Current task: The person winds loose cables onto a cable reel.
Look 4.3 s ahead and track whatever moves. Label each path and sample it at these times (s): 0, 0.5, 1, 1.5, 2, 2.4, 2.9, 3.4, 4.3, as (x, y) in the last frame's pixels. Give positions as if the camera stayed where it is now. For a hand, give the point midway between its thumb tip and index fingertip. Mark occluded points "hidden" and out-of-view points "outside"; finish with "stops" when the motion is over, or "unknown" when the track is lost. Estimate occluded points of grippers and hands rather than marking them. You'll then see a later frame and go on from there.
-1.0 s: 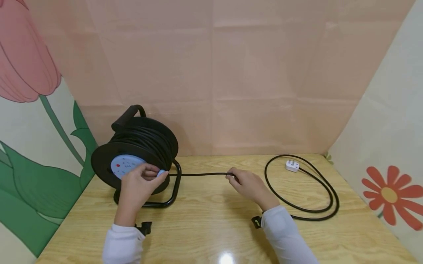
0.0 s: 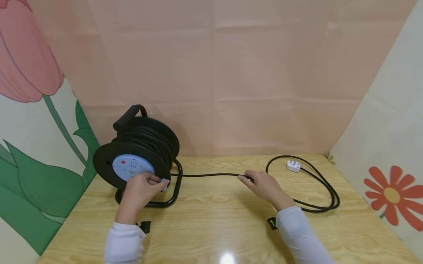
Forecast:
black cable with white plug: (243, 176) (266, 175) (280, 172) (279, 174) (278, 176) (278, 177) (275, 179) (272, 179) (266, 179)
left hand: (176, 183) (175, 186) (175, 191) (167, 195) (161, 197) (156, 199) (147, 199) (141, 198) (130, 191)
right hand: (255, 182) (284, 183) (306, 177) (298, 181) (295, 181) (290, 181) (287, 183) (282, 184) (275, 183)

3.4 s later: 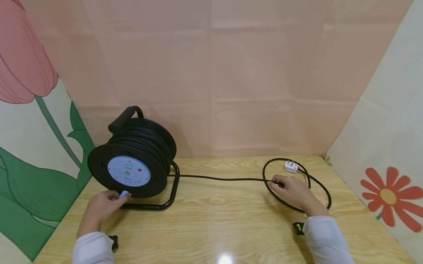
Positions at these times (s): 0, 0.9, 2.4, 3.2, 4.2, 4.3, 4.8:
black cable with white plug: (270, 180) (264, 181) (257, 185) (256, 186) (258, 180) (258, 179) (257, 174)
left hand: (137, 200) (126, 194) (111, 183) (107, 180) (101, 170) (101, 169) (102, 163)
right hand: (280, 185) (273, 185) (262, 190) (259, 190) (268, 183) (269, 182) (267, 177)

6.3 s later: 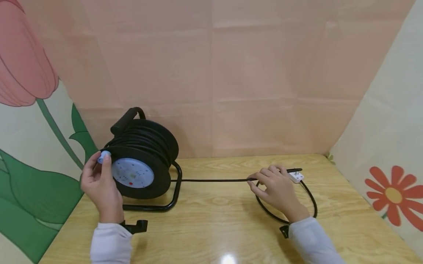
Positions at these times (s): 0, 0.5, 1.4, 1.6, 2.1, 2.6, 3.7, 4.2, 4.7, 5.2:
black cable with white plug: (251, 180) (246, 169) (238, 174) (242, 170) (241, 168) (241, 170) (234, 178) (227, 182) (254, 173) (248, 169)
left hand: (115, 155) (124, 152) (142, 156) (148, 156) (156, 160) (162, 164) (176, 182) (176, 189) (175, 195) (171, 198)
right hand: (261, 181) (253, 172) (247, 176) (251, 173) (250, 171) (249, 173) (242, 181) (234, 184) (230, 187) (221, 184)

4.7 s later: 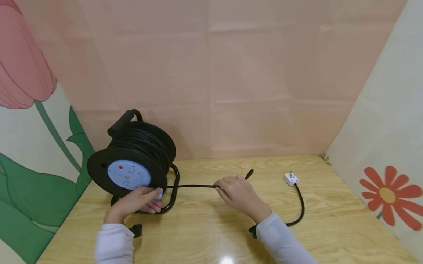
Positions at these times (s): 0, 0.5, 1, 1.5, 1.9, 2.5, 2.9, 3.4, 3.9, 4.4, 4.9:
black cable with white plug: (249, 174) (244, 170) (240, 191) (244, 200) (245, 203) (246, 204) (205, 186) (225, 189) (246, 181) (250, 185) (245, 179)
left hand: (172, 195) (168, 199) (154, 203) (144, 205) (136, 203) (131, 200) stops
right hand: (226, 188) (217, 184) (205, 182) (198, 183) (195, 189) (195, 192) (211, 190) (241, 195) (262, 188) (290, 192) (307, 185)

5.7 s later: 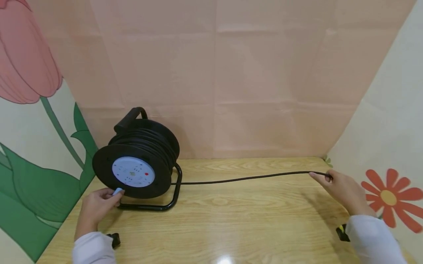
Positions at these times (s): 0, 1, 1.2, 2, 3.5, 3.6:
black cable with white plug: (254, 177) (250, 168) (249, 171) (247, 177) (240, 171) hidden
left hand: (132, 195) (120, 185) (117, 183) (114, 176) (109, 161) unknown
right hand: (331, 180) (323, 173) (320, 173) (316, 175) (303, 176) unknown

